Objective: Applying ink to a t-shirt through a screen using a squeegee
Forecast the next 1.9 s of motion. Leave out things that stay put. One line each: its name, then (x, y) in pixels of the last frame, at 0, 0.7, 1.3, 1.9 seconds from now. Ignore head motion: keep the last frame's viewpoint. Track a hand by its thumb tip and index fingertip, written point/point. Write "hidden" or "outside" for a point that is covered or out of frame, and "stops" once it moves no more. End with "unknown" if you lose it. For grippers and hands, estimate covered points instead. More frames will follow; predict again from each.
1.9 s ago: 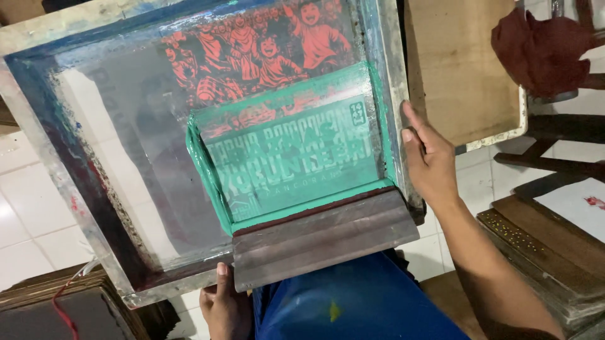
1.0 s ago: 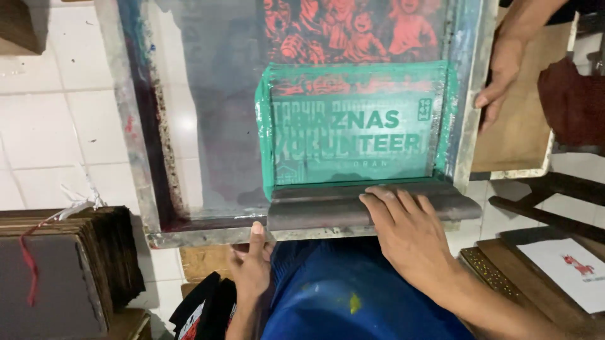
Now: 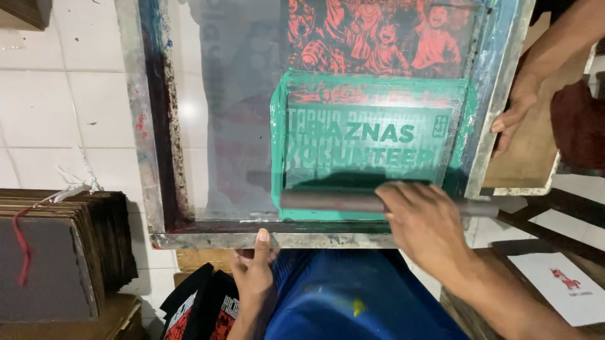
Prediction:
ink-stained screen printing frame: (314, 104) (307, 105) (293, 108) (314, 100)
wide gray-brown squeegee: (386, 202) (388, 149) (379, 200) (394, 109)
right hand: (393, 209)/(379, 193) (399, 144)/(382, 135) (395, 200)/(378, 190) (404, 129)/(388, 105)

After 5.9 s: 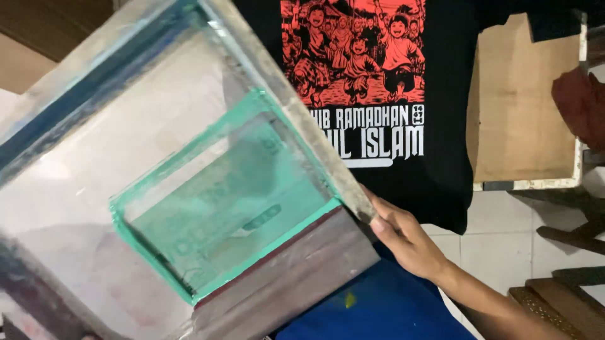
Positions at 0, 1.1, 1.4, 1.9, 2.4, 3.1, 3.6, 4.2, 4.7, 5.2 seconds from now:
ink-stained screen printing frame: (151, 194) (301, 114) (303, 113) (310, 109) (327, 110) (324, 112) (322, 111) (318, 112) (318, 106) (317, 113)
wide gray-brown squeegee: (282, 281) (365, 224) (367, 223) (372, 216) stops
right hand: (371, 218)/(360, 183) (463, 212)/(467, 195) (463, 211)/(468, 192) (485, 143)/(485, 124) (476, 127)/(481, 110) (476, 128)/(481, 110) (479, 127)/(483, 109) (479, 125)/(484, 105) (473, 125)/(477, 102) (470, 126)/(473, 105)

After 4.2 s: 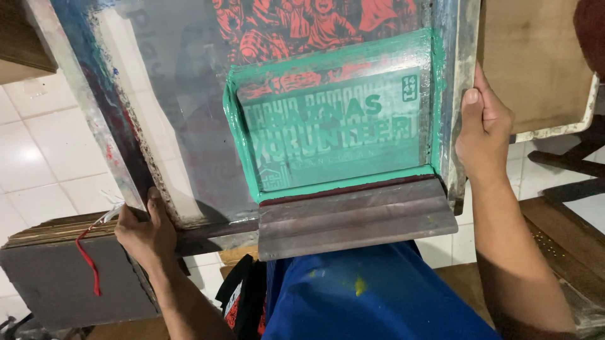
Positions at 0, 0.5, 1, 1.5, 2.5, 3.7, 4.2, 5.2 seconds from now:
ink-stained screen printing frame: (269, 99) (267, 93) (270, 99) (278, 96) (275, 101) (271, 94) (258, 98) (256, 102)
wide gray-brown squeegee: (355, 218) (352, 220) (351, 218) (336, 225) (346, 215) (349, 218) (347, 220) (346, 213)
left hand: (152, 192)/(146, 225) (159, 241)/(129, 273) (241, 233)/(241, 248) (240, 235)/(240, 229) (244, 234)/(245, 246) (242, 234)/(242, 240) (238, 234)/(236, 231) (239, 232)/(239, 229)
right hand: (473, 93)/(479, 63) (466, 95)/(471, 63) (461, 97)/(466, 67) (374, 232)/(368, 190) (351, 218)/(334, 209) (353, 225)/(334, 212) (352, 224)/(337, 212) (368, 221)/(337, 207)

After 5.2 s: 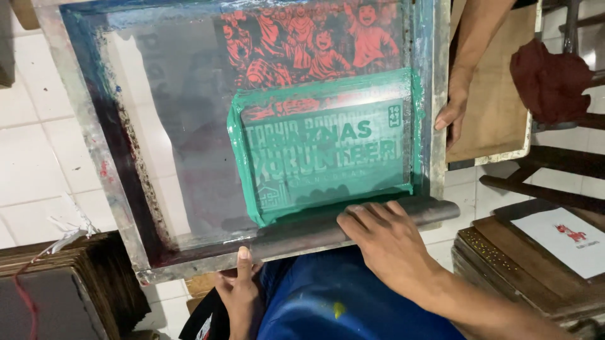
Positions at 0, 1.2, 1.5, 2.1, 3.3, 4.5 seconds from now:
ink-stained screen printing frame: (260, 123) (265, 120) (275, 120) (275, 114) (279, 119) outside
wide gray-brown squeegee: (353, 225) (338, 96) (352, 198) (345, 120) (355, 236) outside
left hand: (242, 249)/(238, 247) (243, 250)/(244, 256) (244, 251)/(245, 262) (244, 251)/(242, 255) (154, 211)/(143, 245) unknown
right hand: (373, 232)/(345, 219) (355, 105)/(330, 88) (351, 193)/(336, 190) (357, 135)/(329, 119) (453, 199)/(444, 204) (289, 292)/(285, 266)

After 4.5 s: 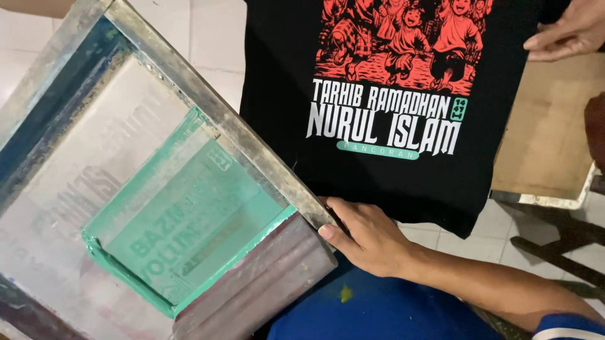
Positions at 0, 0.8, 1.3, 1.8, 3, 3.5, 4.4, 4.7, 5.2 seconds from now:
ink-stained screen printing frame: (123, 208) outside (210, 302) (230, 159) (386, 114) (385, 112) (402, 116) (399, 117) (406, 114)
wide gray-brown squeegee: (257, 287) outside outside (335, 268) (439, 235) (437, 234) (444, 234) (443, 235) (456, 232)
right hand: (323, 226)/(319, 212) (410, 296)/(383, 273) (406, 290)/(383, 271) (448, 225)/(427, 210) (537, 241)/(534, 220) (532, 240)/(531, 220) (530, 241)/(535, 220) (528, 243)/(534, 224) (569, 164)/(574, 142)

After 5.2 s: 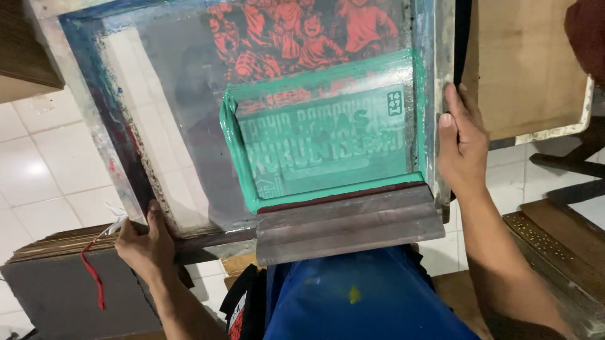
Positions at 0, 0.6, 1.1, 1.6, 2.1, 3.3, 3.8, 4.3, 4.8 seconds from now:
wide gray-brown squeegee: (349, 225) (347, 222) (341, 227) (342, 228) (343, 226) (345, 225) (344, 224) (345, 225) (336, 228)
left hand: (152, 206)/(149, 240) (143, 234)/(92, 259) (229, 250)/(238, 255) (229, 248)/(239, 271) (229, 244)/(241, 271) (245, 242)/(242, 260) (250, 243)/(251, 233) (251, 242)/(247, 241) (245, 242)/(242, 238)
right hand: (446, 117)/(449, 89) (443, 116)/(449, 87) (441, 116)/(446, 87) (440, 119)/(446, 90) (442, 118)/(447, 89) (443, 116)/(450, 88) (443, 115)/(448, 87) (443, 117)/(451, 89) (345, 258)/(335, 213)

